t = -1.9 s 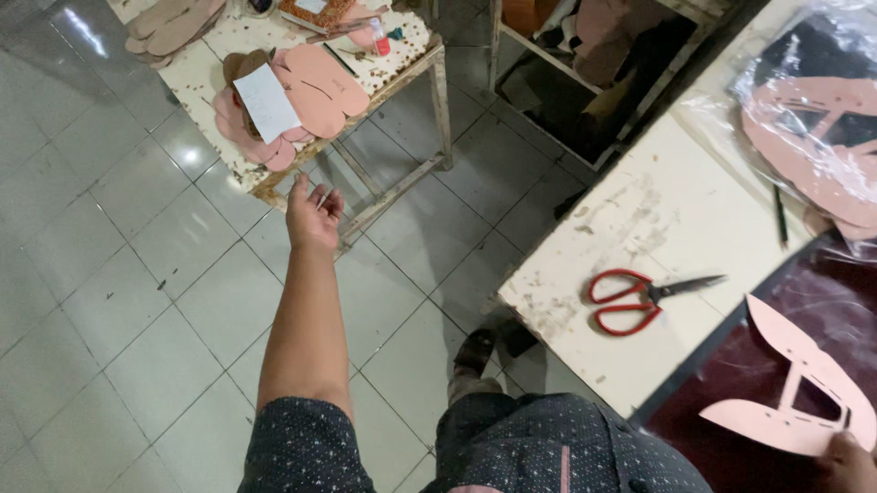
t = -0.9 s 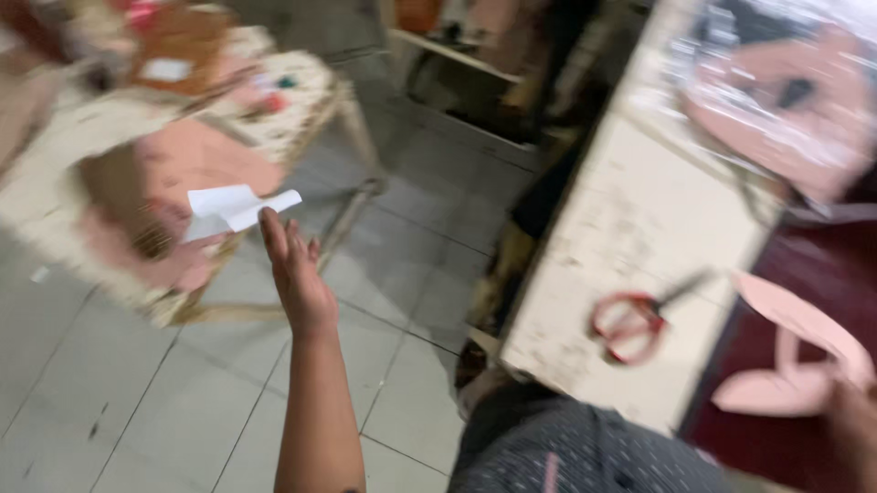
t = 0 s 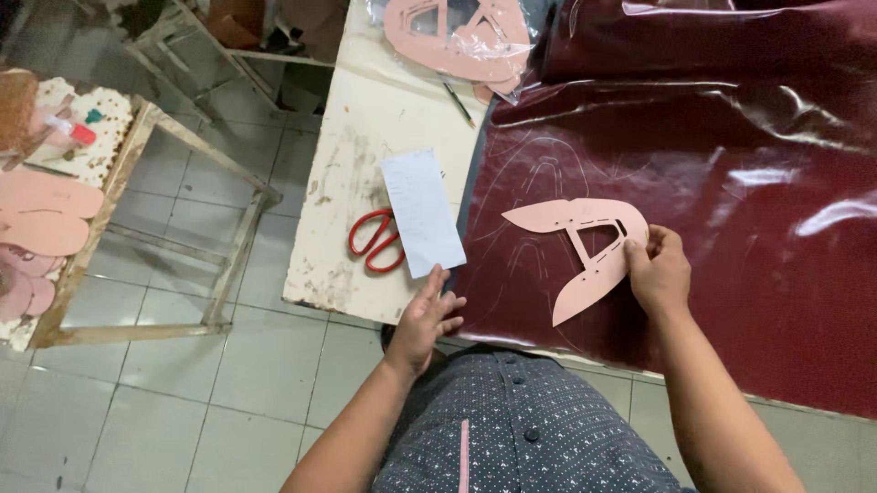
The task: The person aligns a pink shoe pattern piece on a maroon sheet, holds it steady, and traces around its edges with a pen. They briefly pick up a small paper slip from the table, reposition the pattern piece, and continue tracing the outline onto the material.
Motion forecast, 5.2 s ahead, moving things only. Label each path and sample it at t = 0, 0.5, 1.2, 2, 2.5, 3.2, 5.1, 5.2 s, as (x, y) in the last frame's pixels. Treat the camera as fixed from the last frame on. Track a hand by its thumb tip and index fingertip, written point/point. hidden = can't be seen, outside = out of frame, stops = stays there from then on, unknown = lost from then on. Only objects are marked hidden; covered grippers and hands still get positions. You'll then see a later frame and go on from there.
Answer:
white paper slip: (422, 212) (420, 209) (421, 212) (419, 216) (419, 216) (417, 217) (411, 150) (411, 150)
pink shoe pattern piece: (589, 246) (590, 251) (600, 260) (599, 263) (598, 263) (594, 261) (582, 251) (600, 249)
left hand: (446, 296)/(439, 273) (387, 232)/(375, 214) (421, 222)/(378, 184) (416, 224)/(378, 186) (415, 223)/(378, 187) (411, 220)/(380, 187) outside/(499, 413) (458, 398)/(461, 313)
right hand: (631, 241)/(653, 230) (630, 241)/(653, 231) (639, 252)/(659, 248) (640, 257)/(660, 253) (641, 257)/(660, 252) (637, 253)/(656, 249) (636, 233)/(648, 228) (664, 236)/(667, 232)

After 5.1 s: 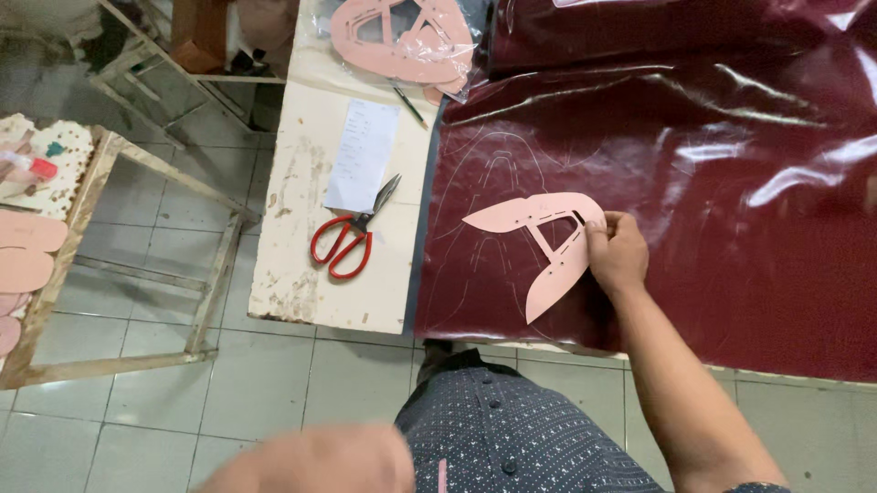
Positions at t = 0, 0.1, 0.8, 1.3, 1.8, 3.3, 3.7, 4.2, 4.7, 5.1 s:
pink shoe pattern piece: (548, 242) (566, 239) (677, 212) (675, 211) (664, 213) (406, 146) stops
pink shoe pattern piece marked 40: hidden hidden hidden hidden hidden hidden hidden (375, 90) (400, 98) (464, 112)
clear plastic bag of pink patterns: (401, 38) (401, 38) (401, 38) (401, 38) (401, 38) (390, 1) outside (468, 65) (480, 100) (502, 103)
thin gold pen: hidden hidden (686, 292) hidden hidden (463, 71) hidden hidden hidden hidden
left hand: outside/(385, 391) (382, 388)/(384, 302) (355, 271)/(323, 243) (356, 274)/(329, 248) (349, 248)/(320, 216) (368, 35)/(351, 58) (360, 33)/(355, 39) (337, 99)/(325, 58) (367, 108)/(357, 76) (360, 102)/(366, 89)
right hand: (597, 220)/(609, 214) (624, 220)/(627, 216) (657, 301)/(684, 286) (677, 241)/(733, 235) (686, 241)/(713, 236) (440, 67)/(465, 57) (402, 73)/(402, 67) (602, 28)/(593, 24) (474, 112)/(467, 120) (552, 78)/(549, 89)

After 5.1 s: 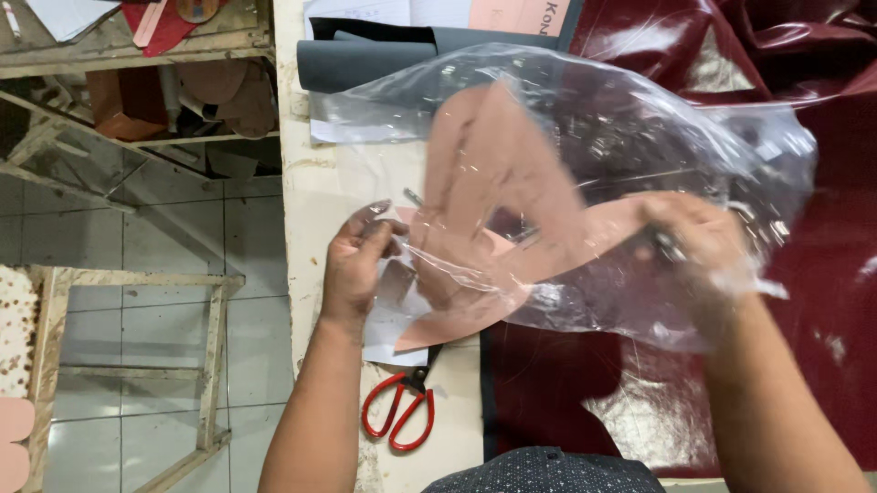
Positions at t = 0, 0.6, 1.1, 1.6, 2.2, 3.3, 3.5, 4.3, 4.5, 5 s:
pink shoe pattern piece marked 40: (528, 240) (644, 175) (809, 94) (706, 340) (706, 373) (718, 391) (725, 396) (714, 386) stops
clear plastic bag of pink patterns: (555, 199) (527, 141) (598, 444) stops
thin gold pen: hidden hidden hidden (822, 390) (800, 416) (809, 465) (811, 462) (818, 449) stops
left hand: (387, 227)/(388, 205) (420, 184)/(344, 158) (547, 340)/(555, 297) (525, 329)/(534, 303) (647, 468)/(645, 433) (656, 454)/(662, 416) (653, 453)/(659, 416) (639, 437)/(653, 411) (646, 444)/(655, 415) (656, 453)/(662, 420)
right hand: (651, 211)/(638, 213) (792, 170)/(780, 171) outside (789, 395)/(807, 373) (780, 426)/(792, 403) (791, 466)/(789, 446) (814, 461)/(805, 439) (787, 449)/(798, 438) stops

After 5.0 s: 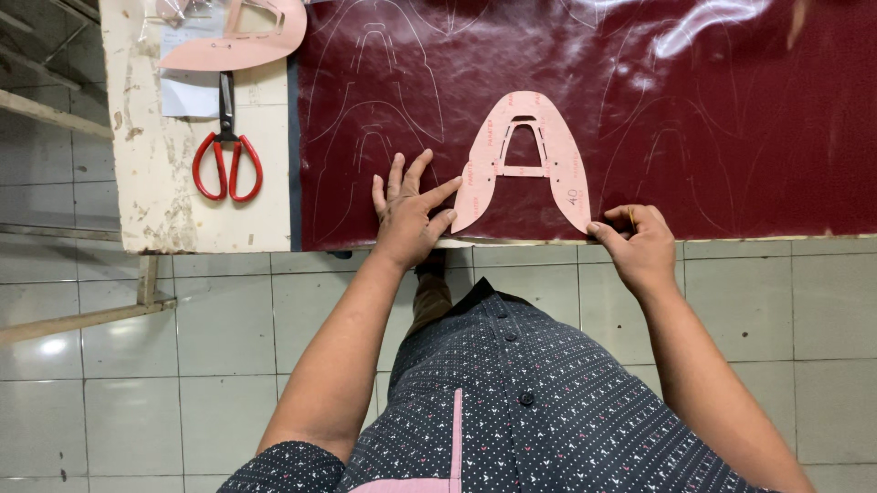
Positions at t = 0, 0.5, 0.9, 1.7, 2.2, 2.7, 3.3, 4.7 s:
thin gold pen: (626, 219) (627, 219) (628, 219) (630, 220) (629, 215) (624, 210) (463, 206) hidden
left hand: (455, 217)/(463, 185) (455, 216)/(462, 185) (455, 216)/(462, 185) (456, 216)/(462, 186) (461, 213)/(476, 196) (549, 250)/(568, 195) (533, 241)/(540, 202) (520, 235)/(571, 204)
right hand: (595, 225)/(609, 219) (595, 225)/(611, 216) (593, 226)/(612, 217) (599, 222)/(612, 217) (592, 225)/(613, 217) (591, 221)/(614, 211) (457, 211)/(456, 207) (562, 101)/(563, 100)

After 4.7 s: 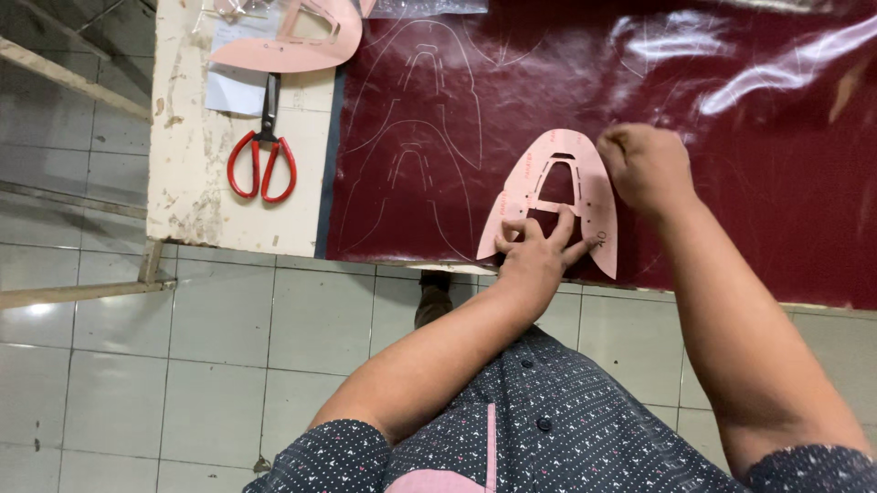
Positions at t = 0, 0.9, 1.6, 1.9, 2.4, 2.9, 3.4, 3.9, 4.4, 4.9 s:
thin gold pen: hidden (627, 282) (607, 222) (605, 219) (604, 205) (585, 159) (553, 195) (556, 207) (554, 211) (547, 210)
left hand: (540, 266)/(594, 241) (538, 264)/(593, 239) (532, 263)/(564, 219) (535, 261)/(563, 221) (536, 261)/(563, 219) (538, 264)/(561, 222) (540, 263)/(549, 235) stops
right hand: (600, 142)/(600, 140) (627, 284)/(628, 280) (592, 223)/(596, 219) (588, 220)/(593, 214) (588, 205)/(591, 201) (574, 159)/(579, 158) (545, 197)/(548, 195) (546, 209)/(550, 203) stops

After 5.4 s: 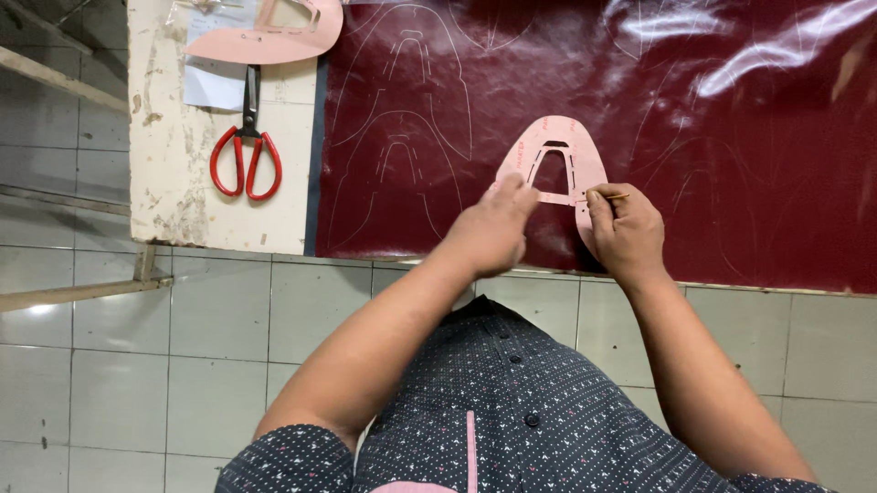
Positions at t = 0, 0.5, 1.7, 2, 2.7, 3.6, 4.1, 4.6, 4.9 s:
thin gold pen: (604, 197) (542, 202) (552, 200) (561, 171) (559, 144) (596, 129) (592, 148) (597, 166) (613, 180)
left hand: (514, 233)/(531, 198) (504, 211)/(515, 192) (496, 217)/(515, 193) (503, 210)/(515, 193) (515, 214)/(522, 186) (515, 212)/(531, 175) (520, 213)/(546, 199) stops
right hand: (592, 194)/(595, 193) (539, 210)/(535, 200) (544, 206)/(545, 197) (550, 173)/(547, 167) (548, 147)/(551, 144) (576, 132)/(581, 130) (580, 152)/(584, 147) (584, 172)/(587, 165) (598, 181)/(600, 178)

